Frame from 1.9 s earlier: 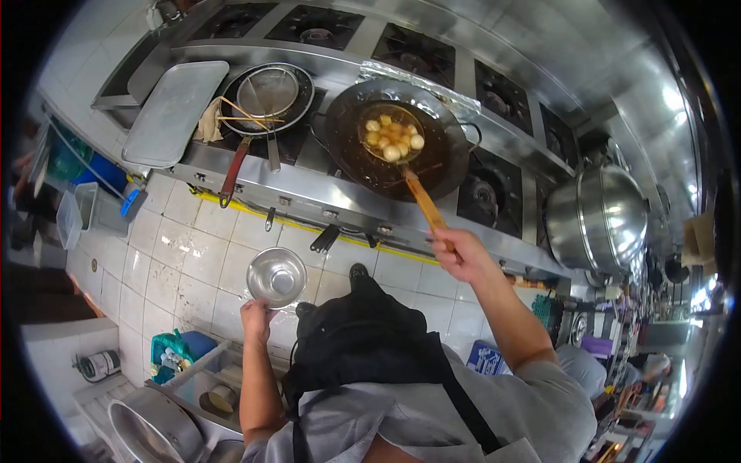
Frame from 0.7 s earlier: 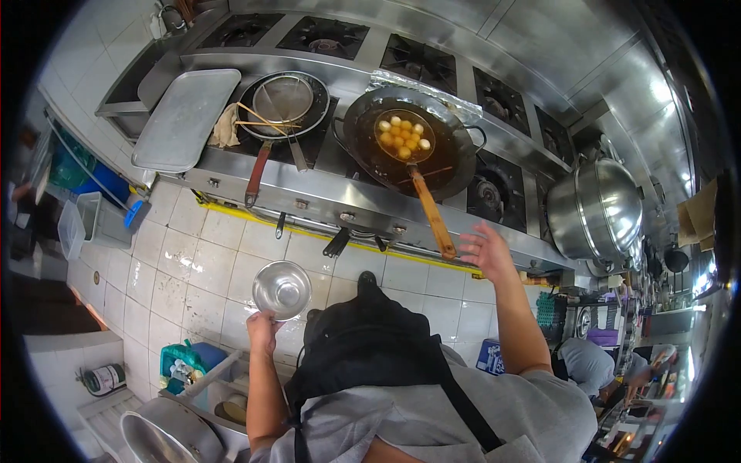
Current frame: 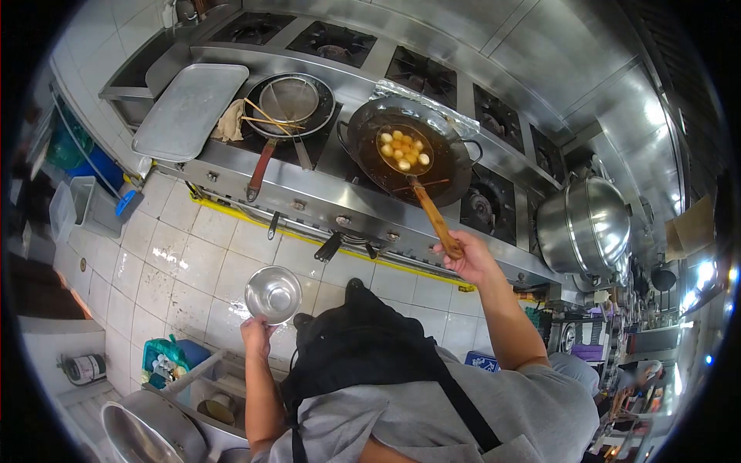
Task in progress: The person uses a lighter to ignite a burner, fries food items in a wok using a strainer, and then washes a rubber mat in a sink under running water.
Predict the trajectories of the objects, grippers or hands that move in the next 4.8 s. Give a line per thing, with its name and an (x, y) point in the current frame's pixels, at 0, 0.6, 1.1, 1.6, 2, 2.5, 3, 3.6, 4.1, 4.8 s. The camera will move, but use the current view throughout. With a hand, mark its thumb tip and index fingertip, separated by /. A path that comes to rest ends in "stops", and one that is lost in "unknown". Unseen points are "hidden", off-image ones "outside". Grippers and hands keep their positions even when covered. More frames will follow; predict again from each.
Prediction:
wire strainer with wooden handle: (412, 175) (413, 184) (412, 179) (409, 193) (409, 191) (413, 188) (408, 182) (404, 189) (403, 188) (400, 182)
right hand: (453, 229)/(439, 235) (451, 243)/(434, 250) (449, 244)/(434, 252) (445, 255)/(432, 263) (455, 243)/(425, 262) (442, 226)/(427, 229) (430, 228)/(415, 232) (422, 236)/(401, 242) (432, 231)/(403, 245) (425, 225)/(394, 246)

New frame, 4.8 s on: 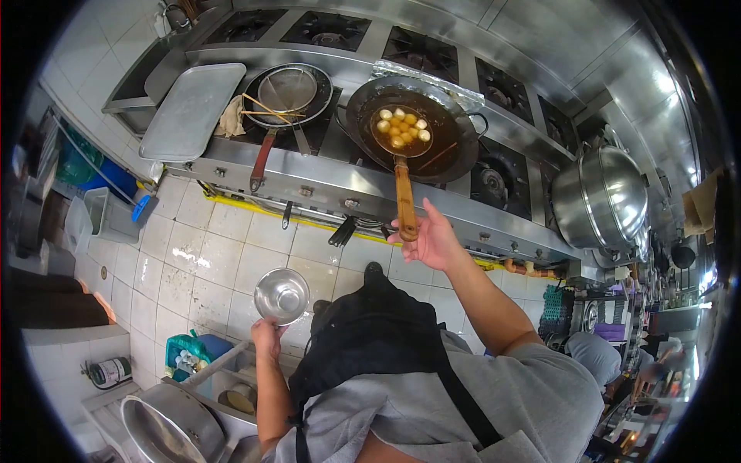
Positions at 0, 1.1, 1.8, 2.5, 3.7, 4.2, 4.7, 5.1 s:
wire strainer with wooden handle: (402, 160) (391, 135) stops
small steel bowl: (281, 295) (256, 304) (153, 237) (106, 220) (71, 195) (66, 188) (91, 190) (98, 159)
left hand: (273, 316)/(273, 319) (250, 327)/(250, 328) (148, 259)/(149, 262) (102, 235)/(103, 237) (69, 206)/(71, 206) (64, 199)/(66, 198) (87, 199)/(88, 200) (96, 164)/(98, 165)
right hand: (424, 200)/(395, 223) (363, 165)/(326, 188) (372, 309)/(376, 306) (230, 226)/(237, 231) (99, 136)/(102, 137) (86, 152)/(90, 150) (93, 157)/(98, 155) (92, 163)/(100, 164)

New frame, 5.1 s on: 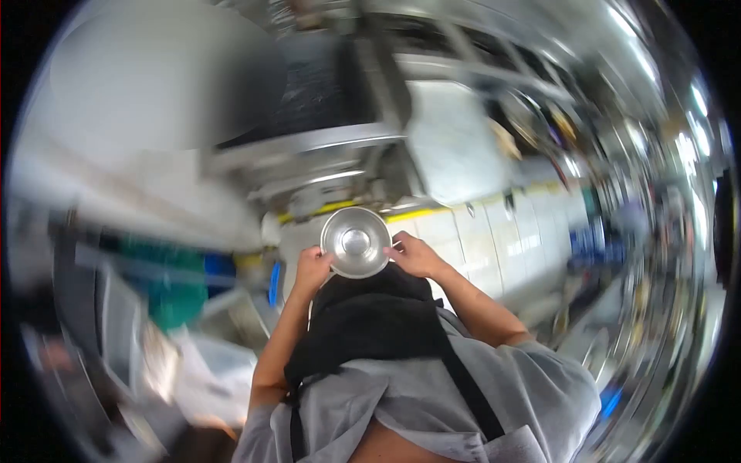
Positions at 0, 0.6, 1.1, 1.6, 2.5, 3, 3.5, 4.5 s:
small steel bowl: (355, 242) (520, 339) (512, 415) (574, 423) hidden hidden hidden hidden
black perforated rubber mat: (307, 87) (307, 87) (307, 87) (307, 87) (307, 87) (307, 87) (307, 87) (286, 101)
left hand: (329, 257)/(330, 256) (319, 249)/(318, 254) (343, 257)/(341, 262) (397, 260)/(393, 266) (342, 294)/(332, 300) (266, 235)/(268, 239) (237, 135)/(235, 141) (268, 115)/(265, 112)
right hand: (386, 250)/(394, 243) (509, 355)/(506, 351) (502, 418)/(500, 415) (570, 427)/(567, 424) (480, 326)/(478, 329) (364, 180)/(363, 179) (285, 55)/(286, 60) (271, 33)/(269, 39)

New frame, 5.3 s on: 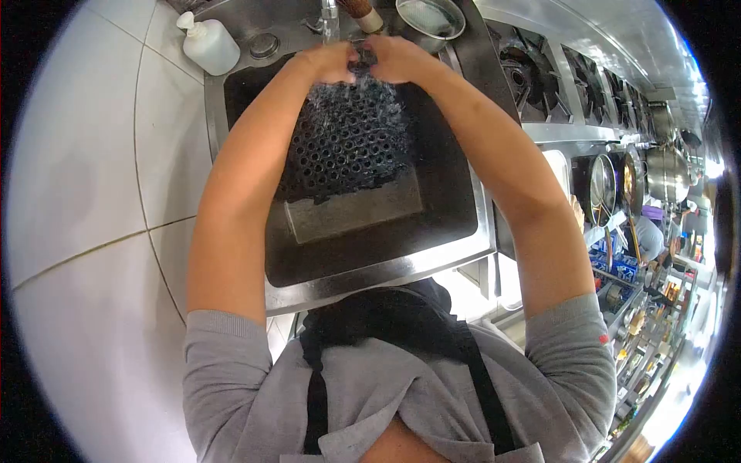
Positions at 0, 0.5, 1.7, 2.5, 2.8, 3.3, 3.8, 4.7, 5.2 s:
black perforated rubber mat: (350, 133) (355, 118) (319, 130) (357, 183) (362, 186) (356, 167) (357, 126) (345, 123) (321, 135)
left hand: (348, 79)/(352, 60) (344, 65)/(339, 47) (251, 146)/(243, 130) (317, 249)/(319, 230) (322, 243)/(328, 227) (315, 219)/(316, 192) (321, 102)/(327, 89) (280, 113)/(277, 91) (250, 165)/(240, 143)
right hand: (373, 67)/(366, 54) (404, 64)/(395, 49) (316, 82)/(299, 69) (421, 222)/(415, 206) (420, 219)/(413, 203) (415, 184)/(412, 160) (420, 99)/(421, 93) (381, 83)/(383, 69) (310, 83)/(305, 69)

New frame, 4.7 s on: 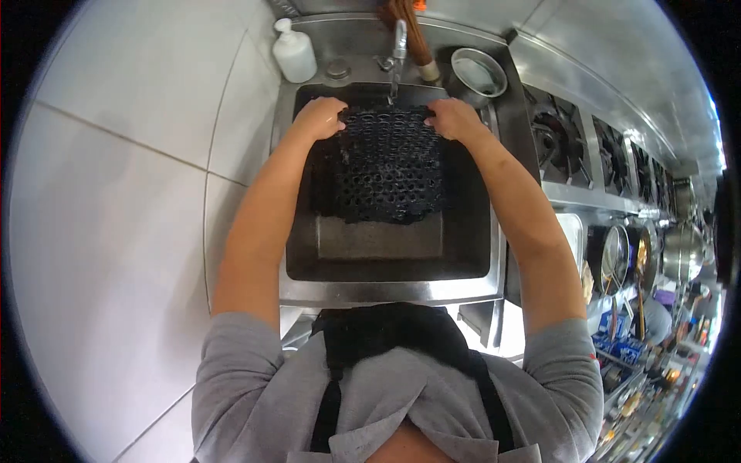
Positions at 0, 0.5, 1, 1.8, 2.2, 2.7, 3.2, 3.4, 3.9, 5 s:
black perforated rubber mat: (390, 156) (361, 163) (380, 161) (401, 156) (405, 153) (393, 274) (388, 264) (396, 208) (420, 193) (377, 142)
left hand: (342, 126)/(344, 108) (305, 162)/(301, 142) (333, 141)/(335, 122) (386, 118)/(385, 107) (372, 119)/(367, 107) (351, 277)/(352, 270) (349, 267)/(350, 253) (336, 187)/(300, 154) (358, 207)/(357, 204) (333, 155)/(330, 158)
right hand: (429, 121)/(433, 111) (372, 108)/(370, 96) (417, 121)/(424, 108) (456, 140)/(459, 123) (465, 130)/(459, 106) (434, 279)/(427, 267) (430, 267)/(426, 247) (454, 232)/(454, 223) (464, 247)/(465, 232) (423, 164)/(434, 158)

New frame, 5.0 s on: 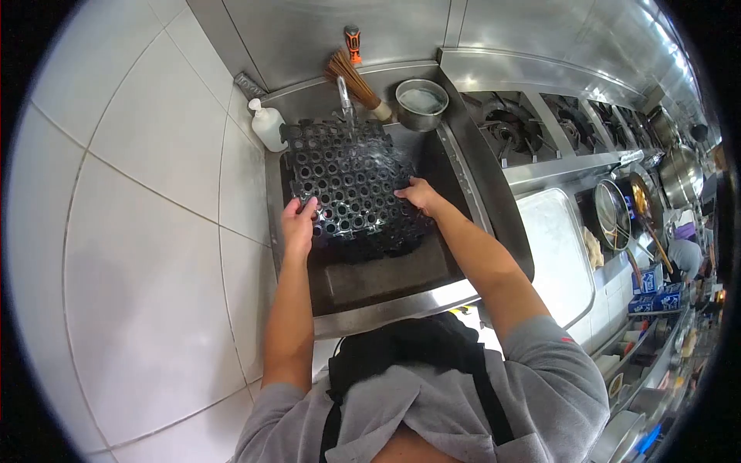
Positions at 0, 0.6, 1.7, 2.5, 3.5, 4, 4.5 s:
black perforated rubber mat: (350, 181) (358, 192) (365, 188) (352, 196) (342, 185) (382, 249) (381, 260)
left hand: (315, 198)/(313, 201) (320, 180)/(311, 184) (332, 161)/(328, 152) (315, 183)/(309, 175) (304, 180)/(301, 165) (350, 254)/(348, 247) (356, 258)/(354, 250)
right hand: (396, 190)/(406, 183) (339, 120)/(334, 123) (349, 125)/(352, 127) (362, 146)/(352, 145) (390, 154)/(382, 140) (417, 238)/(412, 228) (418, 241)/(412, 230)

